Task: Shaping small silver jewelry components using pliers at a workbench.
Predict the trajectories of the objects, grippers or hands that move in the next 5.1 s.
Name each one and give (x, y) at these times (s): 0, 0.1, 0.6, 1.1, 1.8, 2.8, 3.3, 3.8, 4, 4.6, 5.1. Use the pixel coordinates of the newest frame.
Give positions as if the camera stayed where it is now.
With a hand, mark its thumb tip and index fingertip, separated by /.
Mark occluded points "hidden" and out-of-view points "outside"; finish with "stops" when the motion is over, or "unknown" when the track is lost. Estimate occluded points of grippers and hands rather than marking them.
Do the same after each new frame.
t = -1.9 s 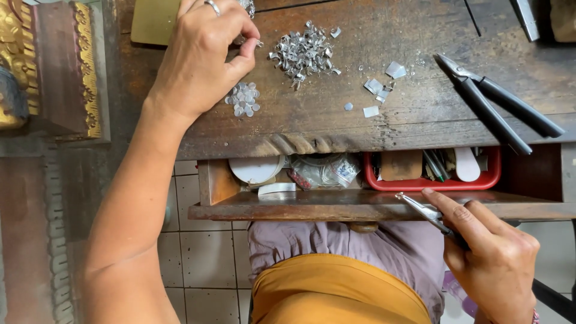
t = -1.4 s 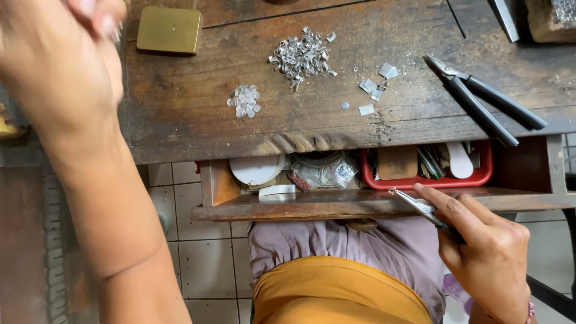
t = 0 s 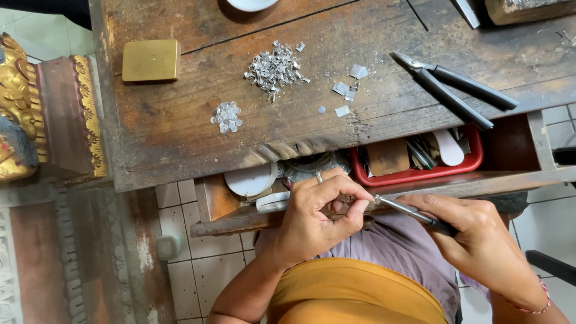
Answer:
woven silver chain bracelet: (349, 199) (350, 200) (351, 199) hidden hidden (359, 193) (361, 193) (355, 202) (361, 206) (365, 203) (367, 201)
steel pliers with dark handles: (421, 217) (422, 217) (418, 217) (417, 216) (419, 212) (428, 206) (426, 208) (429, 212) (433, 216) (442, 223) (432, 214)
small silver hook clasp: (377, 199) (378, 199) (382, 197) (382, 194) (385, 191) (392, 187) (390, 187) (395, 191) (401, 197) (408, 201) (402, 193)
left hand: (366, 201)/(369, 201) (366, 201)/(368, 200) (377, 200)/(378, 202) (377, 196)/(380, 201) (385, 195)/(387, 195) (386, 192)/(387, 191) (383, 194)/(385, 191) (381, 196)/(389, 197) (390, 204)/(396, 197) (399, 210)/(402, 197) (400, 205)/(398, 193)
right hand: (434, 230)/(396, 203) (445, 231)/(401, 199) (455, 222)/(410, 191) (447, 231)/(406, 195) (453, 218)/(414, 186) (440, 207)/(416, 178) (445, 222)/(409, 188) (436, 214)/(408, 189) (415, 219)/(405, 206) (434, 224)/(412, 206) (448, 213)/(420, 191)

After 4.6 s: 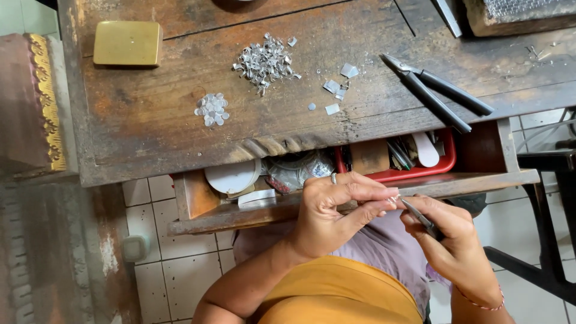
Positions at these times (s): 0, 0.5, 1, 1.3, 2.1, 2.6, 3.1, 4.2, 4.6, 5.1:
woven silver chain bracelet: (357, 199) (358, 197) (357, 191) (358, 189) hidden hidden hidden hidden hidden (375, 218)
steel pliers with dark handles: (423, 220) (415, 211) (411, 212) (411, 209) (417, 216) (421, 211) (415, 208) (420, 227) (420, 230) (422, 222)
small silver hook clasp: (394, 199) (389, 191) (386, 189) (383, 186) (387, 190) (391, 202) hidden hidden hidden (411, 213)
left hand: (389, 207)/(393, 194) (389, 202)/(387, 190) (383, 191)/(386, 189) (380, 188)/(385, 185) (381, 199)/(385, 186) (387, 208)/(393, 198) (383, 188)/(389, 199) (383, 210)/(388, 219) (387, 216)/(388, 225) (405, 219)/(401, 206)
right hand: (415, 221)/(396, 204) (429, 211)/(405, 190) (428, 215)/(402, 192) (432, 213)/(404, 188) (410, 216)/(400, 196) (450, 213)/(420, 181) (441, 205)/(408, 182) (412, 225)/(396, 208) (399, 233)/(388, 225) (396, 224)/(404, 232)

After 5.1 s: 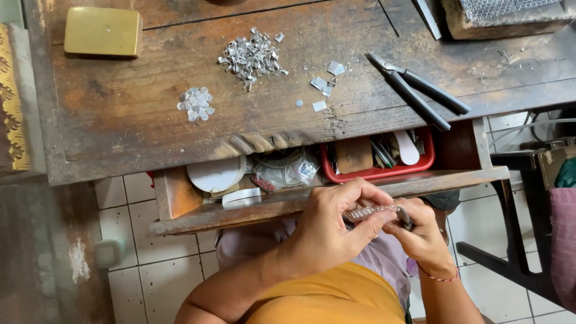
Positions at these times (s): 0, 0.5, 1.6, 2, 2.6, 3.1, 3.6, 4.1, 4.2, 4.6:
woven silver chain bracelet: (363, 213) (368, 219) (378, 221) (373, 222) (373, 222) (371, 208) (363, 199) (368, 202) stops
steel pliers with dark handles: (405, 218) (412, 225) (414, 230) (413, 231) (411, 234) (397, 233) (418, 217) (411, 216) stops
small silver hook clasp: (396, 209) hidden (414, 222) (410, 223) (401, 231) (401, 220) (397, 199) stops
left hand: (392, 214)/(388, 202) (398, 221)/(393, 219) (408, 225)/(409, 219) (403, 225)/(406, 220) (402, 232)/(401, 227) (400, 217)/(407, 210) (393, 203)/(393, 195) (398, 204)/(398, 197) stops
right hand: (381, 221)/(388, 228) (392, 226)/(400, 234) (397, 240)/(389, 246) (396, 241)/(387, 249) (398, 246)/(388, 253) (398, 253)/(390, 260) (435, 221)/(412, 189) (425, 222)/(402, 189) (425, 221)/(403, 188) (428, 217)/(405, 188)

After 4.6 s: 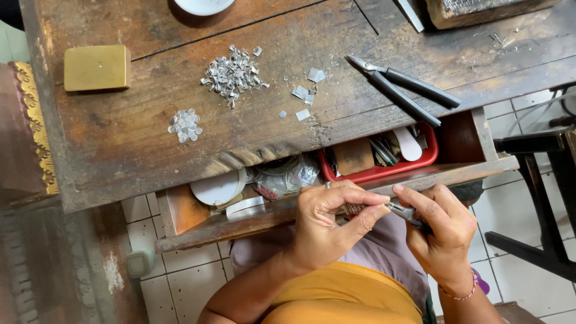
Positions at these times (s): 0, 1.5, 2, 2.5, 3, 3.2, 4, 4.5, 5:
small silver hook clasp: (388, 205) (399, 216) (395, 209) (394, 211) (390, 206) stops
left hand: (384, 208)/(384, 202) (393, 225)/(393, 212) (386, 220)/(387, 210) (383, 218)/(387, 206) (381, 217)/(381, 206) stops
right hand: (429, 216)/(400, 188) (401, 215)/(388, 206) (402, 214)/(385, 203) (394, 218)/(384, 209) (405, 211)/(390, 197) (410, 207)/(394, 189) (395, 217)/(383, 208) (393, 218)/(382, 205) (387, 229)/(385, 227)

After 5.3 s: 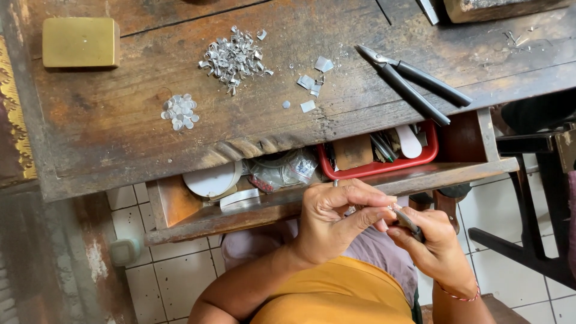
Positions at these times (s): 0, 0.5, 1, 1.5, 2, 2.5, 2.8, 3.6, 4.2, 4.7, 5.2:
woven silver chain bracelet: (354, 211) (348, 202) hidden hidden hidden hidden hidden (334, 202) (353, 190) (340, 209) (337, 209)
steel pliers with dark handles: (409, 223) (408, 216) (409, 210) (407, 209) (421, 207) (408, 204) (406, 202) (407, 209) (413, 207) (408, 218) (402, 218)
small silver hook clasp: (393, 207) (391, 196) (387, 188) (387, 188) (383, 181) (381, 182) (380, 183) (375, 190) (378, 187) (383, 200) (384, 204)
left hand: (386, 214)/(390, 201) (384, 203)/(388, 192) (384, 197)/(382, 188) (382, 193)/(381, 187) (377, 185)/(384, 178) (372, 185)/(384, 186) (373, 185)/(383, 186) (372, 189)/(376, 182) (372, 191)/(382, 178) (381, 208)/(390, 193) (379, 211)/(388, 198)
right hand: (387, 228)/(390, 231) (391, 220)/(381, 209) (409, 218)/(391, 189) (415, 216)/(398, 191) (408, 202)/(400, 186) (411, 203)/(395, 179) (411, 202)/(394, 178) (417, 215)/(390, 189) (421, 216)/(395, 189) (395, 220)/(378, 207) (380, 220)/(382, 226)

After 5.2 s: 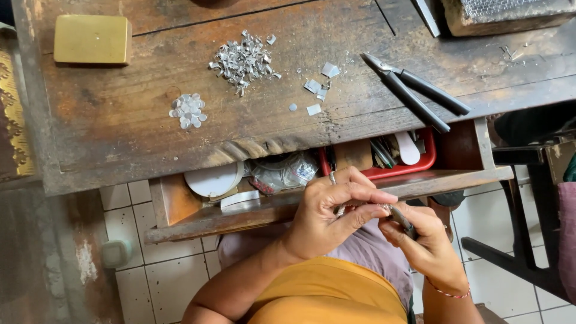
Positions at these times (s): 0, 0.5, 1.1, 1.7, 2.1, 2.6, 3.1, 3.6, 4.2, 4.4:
steel pliers with dark handles: (403, 221) (405, 223) (405, 228) (405, 223) (403, 222) (403, 231) (398, 223) (407, 214) (413, 206) (404, 204)
small silver hook clasp: (387, 207) (390, 211) (394, 218) (387, 208) (388, 210) (392, 219) (383, 208) (378, 206) hidden hidden
left hand: (384, 212)/(393, 200) (389, 215)/(392, 206) (391, 221)/(394, 208) (387, 211)/(390, 202) (385, 212)/(390, 204) (386, 221)/(390, 210) (380, 211)/(384, 200) (377, 211)/(379, 199) (373, 194)/(382, 193) (370, 191)/(379, 187)
right hand: (382, 224)/(383, 230) (384, 227)/(381, 226) (384, 223)/(372, 212) (383, 225)/(375, 223) (381, 225)/(371, 199) (383, 224)/(375, 209) (380, 220)/(368, 202) (395, 218)/(382, 203) (416, 200)/(404, 186) (414, 202)/(398, 181)

